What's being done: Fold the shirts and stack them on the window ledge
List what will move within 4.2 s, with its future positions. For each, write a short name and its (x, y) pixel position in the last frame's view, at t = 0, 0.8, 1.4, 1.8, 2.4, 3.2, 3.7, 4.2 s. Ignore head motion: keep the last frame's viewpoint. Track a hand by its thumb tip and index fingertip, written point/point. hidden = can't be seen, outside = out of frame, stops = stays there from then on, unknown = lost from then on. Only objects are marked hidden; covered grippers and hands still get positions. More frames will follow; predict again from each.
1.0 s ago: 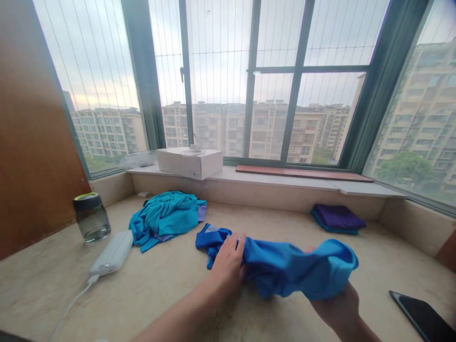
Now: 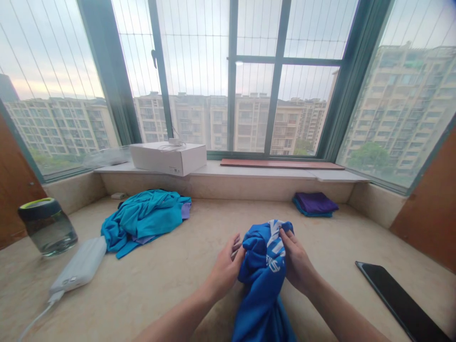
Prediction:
blue marathon T-shirt: (265, 276) (268, 276) (275, 293) (273, 295) (281, 292) (256, 323) (231, 280) (263, 256)
left hand: (248, 247)/(249, 237) (235, 236)/(232, 224) (245, 249)/(250, 232) (241, 239)/(241, 236) (251, 261)/(235, 233) (198, 236)/(200, 237) (77, 203)/(105, 207) (190, 193)/(188, 197)
right hand: (277, 230)/(272, 227) (271, 235)/(266, 235) (279, 229)/(274, 240) (267, 238)/(270, 221) (281, 212)/(259, 226) (276, 234)/(260, 235) (368, 226)/(354, 213) (330, 193)/(329, 185)

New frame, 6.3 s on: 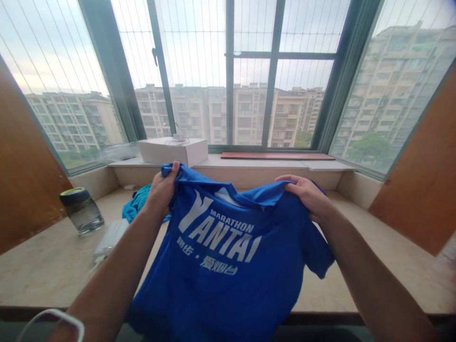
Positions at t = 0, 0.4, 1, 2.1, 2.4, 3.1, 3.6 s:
blue marathon T-shirt: (224, 261) (244, 264) (246, 261) (248, 249) (250, 249) stops
left hand: (177, 163)/(179, 174) (213, 200)/(213, 194) (219, 208)/(219, 198) (223, 203)/(223, 202) (204, 198)/(207, 194) (232, 217)/(230, 209) (207, 210)/(203, 214)
right hand: (278, 185)/(275, 180) (265, 200)/(267, 193) unknown

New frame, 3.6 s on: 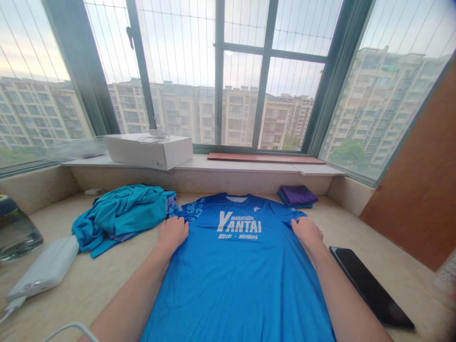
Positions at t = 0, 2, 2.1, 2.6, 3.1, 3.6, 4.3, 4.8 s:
blue marathon T-shirt: (239, 266) (233, 265) (233, 265) (231, 263) (230, 265) (230, 261) (236, 258) (243, 258)
left hand: (186, 222)/(182, 226) (198, 217)/(197, 207) (197, 218)/(198, 210) (195, 220)/(198, 215) (204, 209)/(204, 205) (215, 214)/(213, 210) (216, 212)/(213, 205) (216, 210)/(212, 204)
right hand: (294, 220)/(296, 225) (246, 204)/(245, 206) (247, 210)/(248, 208) (246, 209)/(248, 206) (242, 215)/(244, 208) (244, 211)/(240, 210) (245, 214)/(247, 205) (265, 224)/(264, 224)

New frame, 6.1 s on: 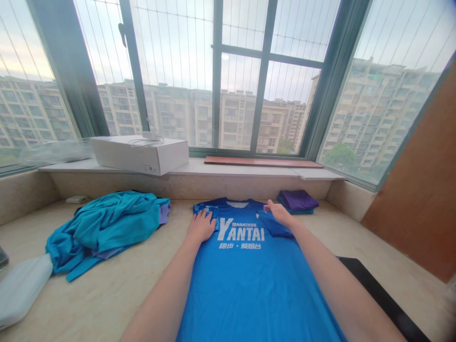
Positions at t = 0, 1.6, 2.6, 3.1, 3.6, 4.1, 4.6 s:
blue marathon T-shirt: (246, 272) hidden hidden (249, 327) (246, 316) (246, 311) (249, 311)

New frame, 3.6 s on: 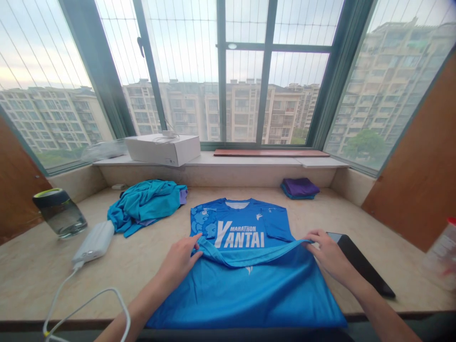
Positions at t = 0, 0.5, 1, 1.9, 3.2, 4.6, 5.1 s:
blue marathon T-shirt: (244, 264) (244, 261) (245, 260) (244, 238) (244, 222) (243, 258) (239, 265)
left hand: (200, 252)/(204, 236) (203, 248)/(204, 241) (199, 226)/(201, 228) (201, 200)/(204, 196) (219, 226)/(218, 225) (191, 304)/(220, 286) (193, 294)/(204, 287)
right hand: (304, 242)/(300, 243) (298, 233)/(296, 228) (299, 221)/(297, 217) (273, 196)/(273, 191) (254, 234)/(248, 227) (291, 312)/(278, 300) (301, 332)/(283, 324)

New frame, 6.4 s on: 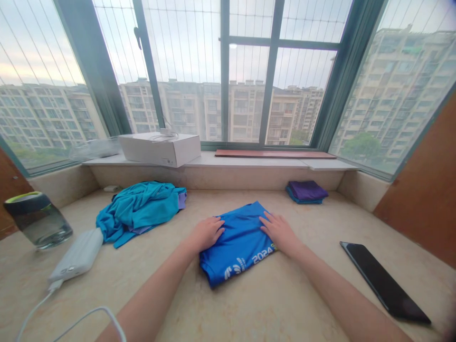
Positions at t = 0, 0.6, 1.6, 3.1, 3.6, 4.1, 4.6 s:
blue marathon T-shirt: (239, 242) (243, 232) (242, 218) (245, 239) (244, 230) (243, 240) (242, 245)
left hand: (224, 229)/(225, 224) (223, 233)/(220, 234) (234, 246)/(242, 234) (232, 234)/(232, 228) (242, 256)/(246, 239) (241, 248)/(248, 240) (239, 233)/(240, 239)
right hand: (264, 227)/(258, 220) (254, 250)/(246, 237) (261, 230)/(258, 229) (262, 231)/(254, 224) (259, 259)/(248, 242) (259, 236)/(254, 233) (261, 266)/(250, 230)

